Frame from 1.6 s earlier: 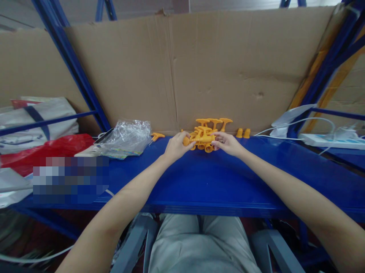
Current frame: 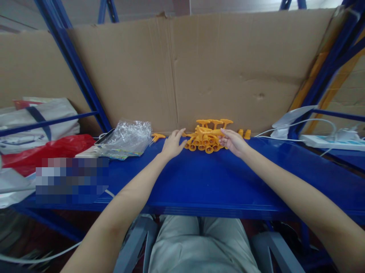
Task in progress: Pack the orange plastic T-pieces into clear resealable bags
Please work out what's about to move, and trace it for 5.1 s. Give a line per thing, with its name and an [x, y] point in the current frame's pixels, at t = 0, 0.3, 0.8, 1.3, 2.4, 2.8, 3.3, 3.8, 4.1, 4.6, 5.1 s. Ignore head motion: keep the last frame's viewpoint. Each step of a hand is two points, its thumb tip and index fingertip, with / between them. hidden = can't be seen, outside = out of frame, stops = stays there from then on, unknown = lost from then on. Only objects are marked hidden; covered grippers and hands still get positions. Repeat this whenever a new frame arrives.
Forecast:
assembled orange corkscrew: [209, 133] [212, 125] hidden hidden hidden hidden hidden hidden hidden hidden hidden
orange T-handle with metal screw: [158, 136] [158, 136] [159, 138] [166, 148] [166, 149] [167, 149] [168, 149] [170, 150] [171, 149] [176, 136] [186, 139]
orange bell-shaped sleeve: [248, 134] [248, 134] [248, 134] [248, 134] [248, 134] [246, 135] [249, 140] [248, 142] [248, 143] [247, 142] [233, 134]
left hand: [185, 140]/[185, 129] [164, 143]/[157, 137] [165, 145]/[163, 143] [179, 146]/[178, 152] [166, 149]/[169, 146] [166, 149]/[169, 146] [167, 149]/[171, 146] [167, 148]/[169, 147] [166, 149]/[171, 147] [175, 139]/[177, 133] [187, 142]/[188, 137]
right hand: [219, 129]/[222, 133] [214, 128]/[218, 125] [191, 140]/[188, 135] [190, 142]/[190, 136] [246, 137]/[248, 131] [249, 135]/[249, 134] [247, 136]/[249, 137] [247, 138]/[247, 138] [246, 141]/[248, 140] [241, 146]/[245, 145] [234, 136]/[230, 129]

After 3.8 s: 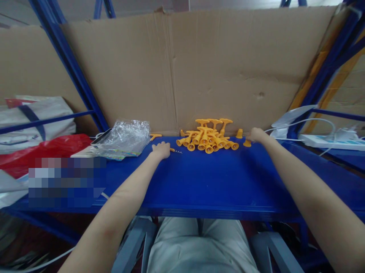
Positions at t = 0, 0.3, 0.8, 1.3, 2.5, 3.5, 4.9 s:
orange T-handle with metal screw: [168, 149] [170, 149] [175, 135] [185, 139] [191, 142] stops
orange bell-shaped sleeve: [248, 142] [248, 142] [247, 141] [233, 133] [212, 141] stops
left hand: [166, 148]/[168, 146] [165, 149]/[170, 147] [174, 138]/[175, 133] [186, 142]/[187, 137] [193, 145]/[193, 140] [193, 142]/[189, 138] [195, 143]/[189, 139]
right hand: [246, 137]/[247, 137] [246, 141]/[248, 139] [240, 145]/[245, 145] [233, 135]/[230, 129] [214, 144]/[209, 139] [213, 143]/[210, 136] [213, 135]/[216, 148]

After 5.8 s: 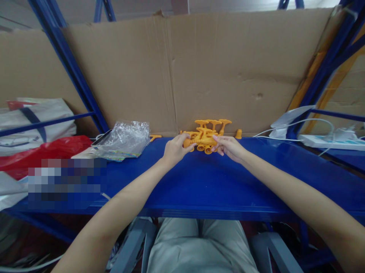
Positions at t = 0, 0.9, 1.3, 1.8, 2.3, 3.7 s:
orange T-handle with metal screw: [188, 143] [187, 142] [187, 141] [190, 140] [215, 125] hidden
orange bell-shaped sleeve: [208, 141] [208, 140] [208, 140] [209, 138] [229, 128] hidden
left hand: [194, 143]/[189, 140] [196, 143]/[188, 141] [193, 142]/[188, 139] [193, 142]/[192, 135] [167, 140]/[161, 129] [168, 145]/[167, 147]
right hand: [211, 136]/[213, 143] [212, 143]/[212, 136] [211, 140]/[211, 140] [212, 135]/[213, 138] [228, 131]/[231, 124] unknown

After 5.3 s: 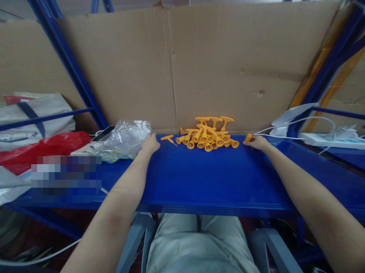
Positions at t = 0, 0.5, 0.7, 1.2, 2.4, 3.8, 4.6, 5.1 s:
orange T-handle with metal screw: [168, 139] [167, 140] [167, 141] [165, 145] [168, 137] [183, 138] [188, 140] [187, 140]
orange bell-shaped sleeve: [248, 139] [248, 137] [248, 137] [247, 137] [244, 140] [217, 136] [210, 140] [209, 139]
left hand: [156, 141]/[156, 134] [166, 146]/[172, 144] [164, 147]/[172, 140] [161, 144]/[163, 143] [163, 140]/[168, 136] [184, 139]/[185, 135] [191, 143]/[191, 140] [192, 143]/[190, 138]
right hand: [243, 143]/[248, 142] [248, 141]/[248, 137] [247, 142]/[248, 137] [246, 141]/[246, 137] [245, 143]/[244, 139] [217, 139]/[212, 134] [212, 143]/[206, 136] [211, 145]/[210, 135]

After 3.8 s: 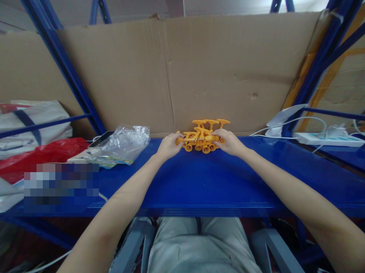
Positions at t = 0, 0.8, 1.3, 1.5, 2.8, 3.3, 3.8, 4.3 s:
orange bell-shaped sleeve: [213, 138] [207, 141] stops
left hand: [182, 142]/[183, 138] [189, 145]/[188, 142] [190, 145]/[188, 141] [190, 145]/[188, 141] [193, 143]/[188, 141] stops
right hand: [214, 141]/[209, 136] [209, 144]/[203, 138] [208, 147]/[207, 137] [208, 147]/[210, 139] [210, 133]/[205, 141] [207, 139]/[208, 144] [206, 141]/[205, 137] [207, 133]/[205, 144]

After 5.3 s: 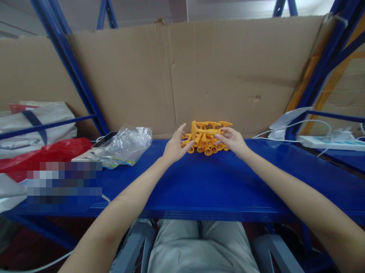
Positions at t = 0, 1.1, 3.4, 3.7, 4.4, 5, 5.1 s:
left hand: [191, 142]/[186, 126] [178, 150]/[178, 141] unknown
right hand: [214, 134]/[216, 130] [229, 139]/[228, 136] [234, 136]/[232, 141] stops

